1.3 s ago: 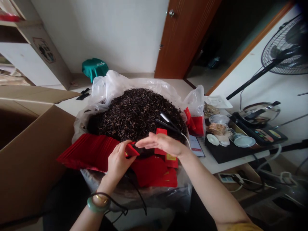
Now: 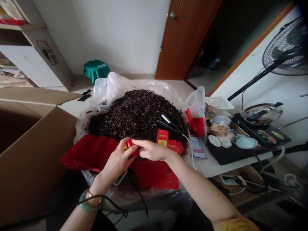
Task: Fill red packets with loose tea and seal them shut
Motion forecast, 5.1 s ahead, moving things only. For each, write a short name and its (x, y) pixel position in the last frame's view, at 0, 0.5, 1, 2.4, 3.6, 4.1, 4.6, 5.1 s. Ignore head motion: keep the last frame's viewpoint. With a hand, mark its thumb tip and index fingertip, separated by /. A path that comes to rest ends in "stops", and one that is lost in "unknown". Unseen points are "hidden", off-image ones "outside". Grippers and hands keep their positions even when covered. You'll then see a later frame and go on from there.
red tea packet with gold label: (129, 145) (130, 145) (131, 144) (128, 142) (130, 146) (130, 145) (130, 143) (133, 140)
left hand: (133, 154)/(136, 146) (130, 151)/(132, 150) (130, 150)/(131, 147) (132, 144)/(125, 130) (131, 146)/(121, 130) (132, 145)/(122, 130) (133, 145)/(124, 133) (134, 145)/(127, 135)
right hand: (138, 153)/(128, 142) (140, 151)/(132, 138) (141, 144)/(136, 139) (135, 141)/(125, 134) (133, 144)/(135, 142) (132, 143)/(134, 141) (135, 139)/(135, 139) (135, 141)/(138, 142)

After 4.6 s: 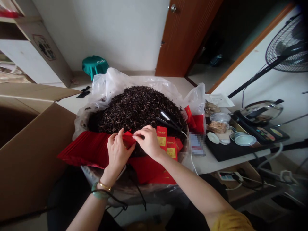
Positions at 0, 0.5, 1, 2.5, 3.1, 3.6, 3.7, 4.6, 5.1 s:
red tea packet with gold label: (128, 139) (131, 136) (130, 138) (131, 145) (132, 147) (133, 145) (134, 142) (134, 144) (135, 150)
left hand: (132, 142)/(123, 129) (132, 141)/(125, 132) (131, 144)/(125, 136) (134, 137)/(133, 137) (143, 149)/(139, 144) (140, 144)/(136, 138) (141, 149)/(135, 137) (141, 148)/(138, 141) (136, 137)/(135, 141)
right hand: (133, 136)/(133, 135) (133, 137)/(136, 138) (131, 141)/(129, 138) (134, 135)/(137, 134) (136, 135)/(141, 136) (137, 135)/(138, 136) (138, 134)/(137, 132) (133, 141)/(135, 140) (136, 137)/(138, 140)

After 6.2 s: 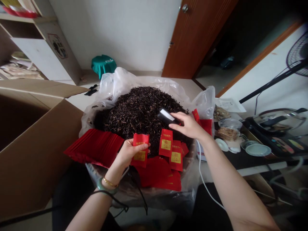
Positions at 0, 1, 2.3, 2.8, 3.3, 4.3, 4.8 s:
red tea packet with gold label: (140, 150) (141, 153) (136, 146) (134, 148) (136, 145) (137, 149) (139, 150)
black handheld heat sealer: (171, 119) (176, 125) stops
left hand: (150, 145)/(147, 143) (145, 156)/(138, 140) (140, 148)/(135, 137) (137, 148)/(132, 138) (138, 147)/(134, 138) (138, 144)/(136, 141) (142, 142)/(138, 135)
right hand: (169, 125)/(167, 116) (148, 134)/(142, 126) (143, 140)/(139, 132) (145, 135)/(140, 126) (145, 142)/(146, 142) (141, 143)/(139, 133) (143, 140)/(142, 138)

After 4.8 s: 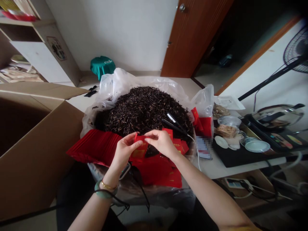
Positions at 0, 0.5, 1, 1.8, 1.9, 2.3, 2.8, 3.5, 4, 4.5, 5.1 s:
red tea packet with gold label: (140, 148) (140, 149) (144, 151) (142, 148) (142, 148) (144, 152) (144, 155) (145, 154) (145, 154) (144, 152) (146, 157)
black handheld heat sealer: (175, 124) (175, 124) (175, 124) (173, 115) (175, 114) (155, 138) (153, 142) (153, 141) (154, 142) (157, 145) (153, 145)
left hand: (142, 141)/(138, 134) (142, 138)/(139, 138) (152, 143)/(149, 142) (149, 141)/(148, 140) (149, 141)/(147, 140) (152, 148)/(151, 144) (153, 150)/(150, 148) (156, 154)/(153, 150) (156, 154)/(153, 151) (155, 153)/(150, 154) (156, 153)/(151, 152)
right hand: (144, 139)/(142, 137) (142, 138)/(142, 137) (152, 132)/(150, 128) (172, 122)/(174, 110) (172, 122)/(173, 111) (157, 147)/(151, 133) (155, 147)/(149, 141) (155, 146)/(151, 143) (155, 146)/(150, 140) (158, 152)/(153, 141) (156, 148)/(151, 145)

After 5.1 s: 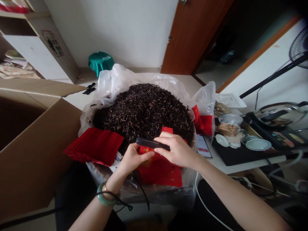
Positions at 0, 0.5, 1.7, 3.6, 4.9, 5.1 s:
black handheld heat sealer: (154, 144) (158, 130) (177, 121) (197, 120) (183, 118) (182, 117)
red tea packet with gold label: (176, 156) (176, 156) (176, 156) (176, 156) (169, 148) (161, 139)
left hand: (156, 152)/(151, 152) (151, 143)/(148, 142) (146, 138)/(145, 146) (17, 122)/(54, 118) (171, 149)/(166, 135) (164, 139)/(161, 132)
right hand: (156, 148)/(151, 144) (156, 140)/(154, 130) (172, 129)/(178, 128) (180, 125)/(183, 124) (169, 131)/(173, 125) (176, 125)/(174, 117)

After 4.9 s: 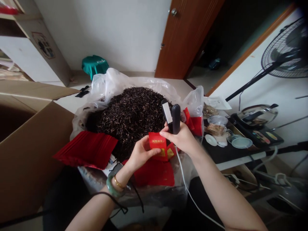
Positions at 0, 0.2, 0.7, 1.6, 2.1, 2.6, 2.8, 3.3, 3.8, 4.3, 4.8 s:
black handheld heat sealer: (172, 119) (171, 118) (157, 132) (155, 135) (161, 122) (168, 120) (165, 122) (169, 120) (185, 118) (189, 127) (181, 131)
red tea packet with gold label: (158, 146) (151, 138) (147, 145) (145, 149) (150, 147) (149, 145) (147, 149) (149, 144) hidden hidden hidden
red tea packet with gold label: (170, 152) (170, 152) (170, 152) (170, 152) (170, 152) (170, 152) (170, 152) (170, 152) (170, 152) (174, 149) (161, 145)
left hand: (162, 149)/(158, 136) (155, 139)/(153, 133) (152, 144)/(151, 138) (154, 146)/(151, 142) (156, 151)/(153, 145) (155, 148)/(151, 144) (150, 136)/(149, 137) (159, 152)/(155, 142) (80, 109)/(72, 101) (177, 146)/(173, 143) (161, 144)/(157, 143)
right hand: (160, 131)/(164, 126) (165, 126)/(165, 118) (153, 136)/(152, 132) (152, 139)/(151, 134) (152, 134)/(156, 121) (154, 133)/(159, 127) (152, 136)/(155, 129) (154, 132)/(158, 125) (176, 116)/(176, 116) (187, 122)/(184, 130) (172, 143)/(172, 133)

